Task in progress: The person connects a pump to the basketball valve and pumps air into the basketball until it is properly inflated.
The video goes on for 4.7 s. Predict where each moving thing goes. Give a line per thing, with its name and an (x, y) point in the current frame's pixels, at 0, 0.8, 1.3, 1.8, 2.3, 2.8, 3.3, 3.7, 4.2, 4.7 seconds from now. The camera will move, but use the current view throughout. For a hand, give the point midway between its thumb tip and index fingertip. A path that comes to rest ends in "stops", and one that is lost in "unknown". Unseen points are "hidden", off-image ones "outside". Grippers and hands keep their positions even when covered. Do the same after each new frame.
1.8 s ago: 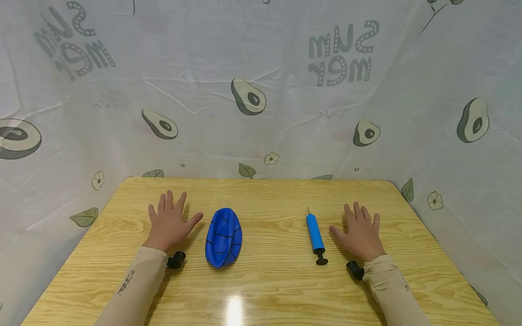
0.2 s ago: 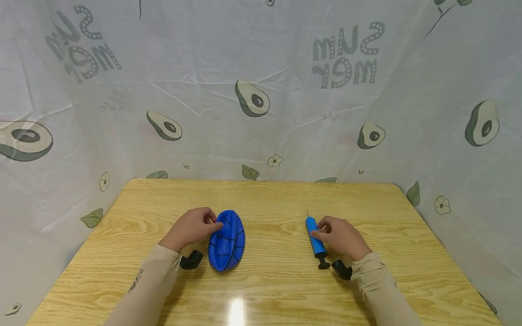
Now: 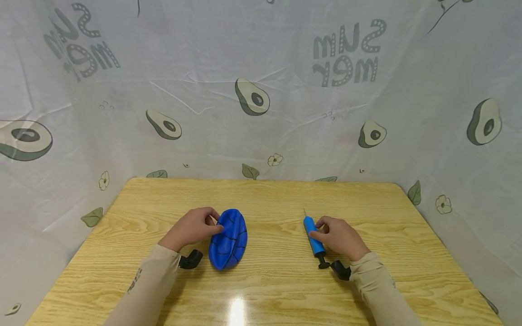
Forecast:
small blue basketball: (228, 239) (236, 238) (239, 237) (239, 234) (239, 232) (240, 231) (239, 227) (239, 228) (238, 222) (234, 210)
blue hand pump with black handle: (315, 238) (316, 236) (315, 236) (314, 236) (312, 235) (314, 236) (313, 233) (313, 231) (311, 221) (301, 207)
left hand: (227, 226) (246, 217) (251, 240) (248, 233) (246, 229) (247, 224) (245, 224) (245, 220) (249, 212) (250, 201)
right hand: (317, 233) (317, 230) (316, 233) (316, 234) (314, 235) (318, 239) (318, 236) (318, 233) (316, 222) (308, 206)

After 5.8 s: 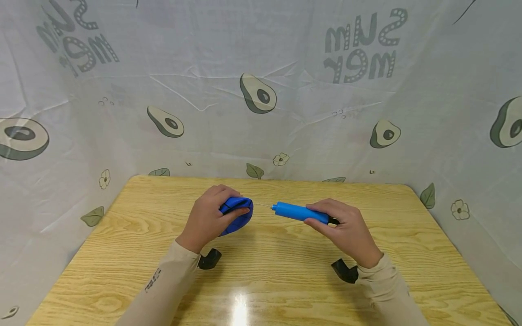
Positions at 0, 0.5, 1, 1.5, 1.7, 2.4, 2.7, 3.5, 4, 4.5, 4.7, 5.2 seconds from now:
blue hand pump with black handle: (301, 214) (299, 215) (298, 216) (298, 217) (297, 217) (296, 220) stops
left hand: (250, 206) (252, 208) (252, 207) (252, 208) (252, 209) (255, 213) stops
right hand: (311, 216) (310, 218) (308, 220) (308, 220) (307, 219) (304, 221) (304, 223) stops

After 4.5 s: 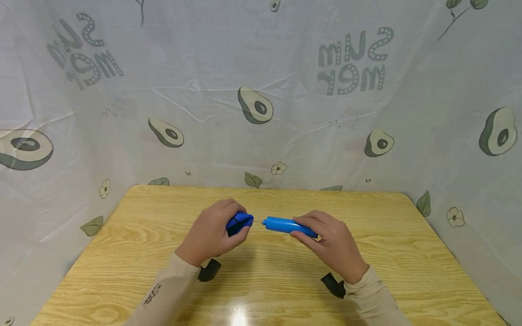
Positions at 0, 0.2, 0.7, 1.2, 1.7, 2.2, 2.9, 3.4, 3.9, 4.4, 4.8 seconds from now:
small blue basketball: (236, 225) (238, 225) (234, 232) (235, 232) (237, 233) (240, 236) (244, 237) (247, 236) (248, 236) (249, 232) (245, 211)
left hand: (254, 223) (251, 223) (250, 222) (251, 225) (253, 225) (256, 229) (262, 231) (265, 230) (265, 229) (265, 228) (265, 221)

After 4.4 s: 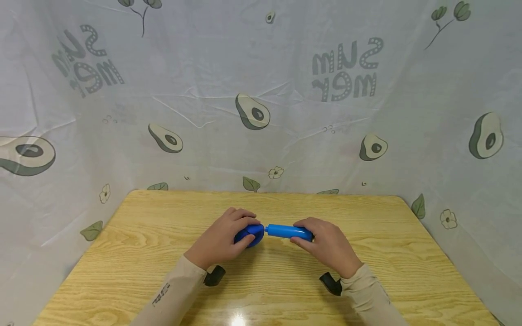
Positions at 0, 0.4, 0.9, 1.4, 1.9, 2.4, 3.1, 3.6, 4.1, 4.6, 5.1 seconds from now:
small blue basketball: (247, 235) (245, 214) (250, 211) (245, 216) (242, 217) (244, 208) stops
blue hand pump with black handle: (290, 232) (287, 226) (287, 232) (281, 241) (276, 245) (265, 241) (260, 241) stops
left hand: (262, 230) (262, 224) (264, 230) (268, 239) (275, 243) (270, 233) stops
right hand: (297, 234) (297, 230) (294, 237) (289, 246) (280, 251) (273, 256) (273, 268) (274, 268) (274, 272) (276, 295) (275, 286)

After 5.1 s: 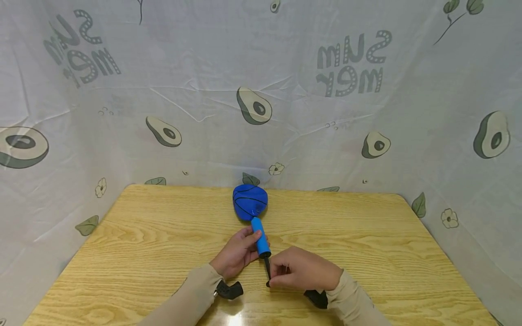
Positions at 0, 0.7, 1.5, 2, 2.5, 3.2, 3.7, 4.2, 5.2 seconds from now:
right hand: (277, 284) (274, 273) (274, 304) (274, 281) (274, 273) (272, 299) (271, 304) (271, 280) (272, 288)

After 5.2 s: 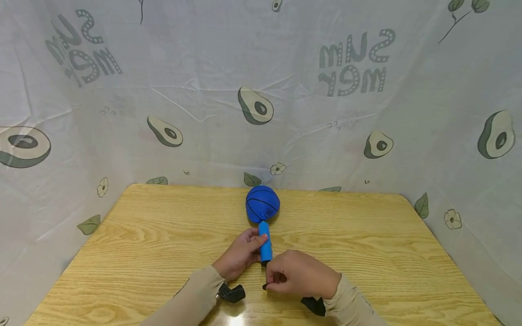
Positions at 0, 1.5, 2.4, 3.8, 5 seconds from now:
right hand: (273, 289) (274, 275) (275, 281) stops

